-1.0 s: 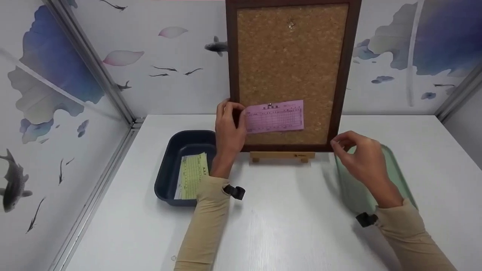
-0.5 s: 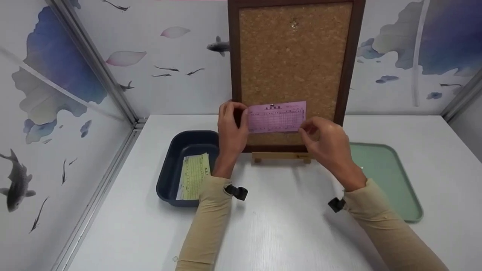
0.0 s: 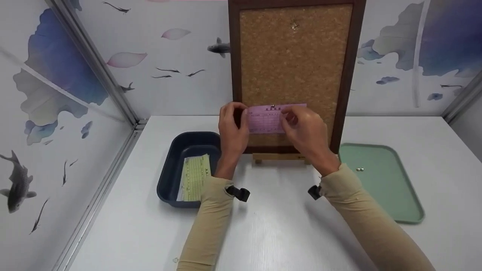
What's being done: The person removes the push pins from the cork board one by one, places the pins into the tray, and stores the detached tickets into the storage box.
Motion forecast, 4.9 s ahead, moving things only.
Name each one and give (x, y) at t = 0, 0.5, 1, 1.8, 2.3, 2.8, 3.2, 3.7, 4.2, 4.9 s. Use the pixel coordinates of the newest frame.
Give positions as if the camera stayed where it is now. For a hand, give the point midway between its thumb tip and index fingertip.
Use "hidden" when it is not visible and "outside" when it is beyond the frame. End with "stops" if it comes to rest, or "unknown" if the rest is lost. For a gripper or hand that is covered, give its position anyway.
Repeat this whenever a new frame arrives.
pink paper ticket: (276, 118) (276, 118) (276, 118) (274, 119) (274, 119) (274, 119) (274, 119) (272, 118) (264, 127) (236, 141)
left hand: (250, 110) (249, 110) (250, 110) (249, 110) (249, 110) (249, 110) (249, 110) (245, 110) (238, 113) (215, 124)
right hand: (285, 117) (277, 111) (276, 109) (276, 108) (276, 109) (277, 110) (277, 111) (283, 115) (302, 126) (355, 147)

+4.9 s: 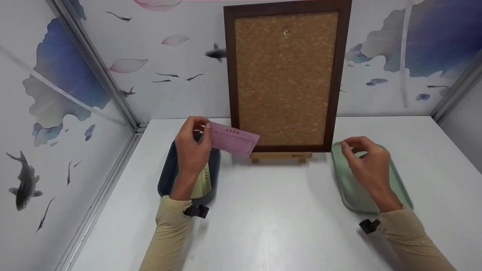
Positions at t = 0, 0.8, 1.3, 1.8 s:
pink paper ticket: (233, 140) (209, 140) (185, 162) (194, 174)
left hand: (213, 124) (193, 124) (180, 133) (198, 146)
right hand: (345, 144) (367, 150) (366, 155) (362, 158)

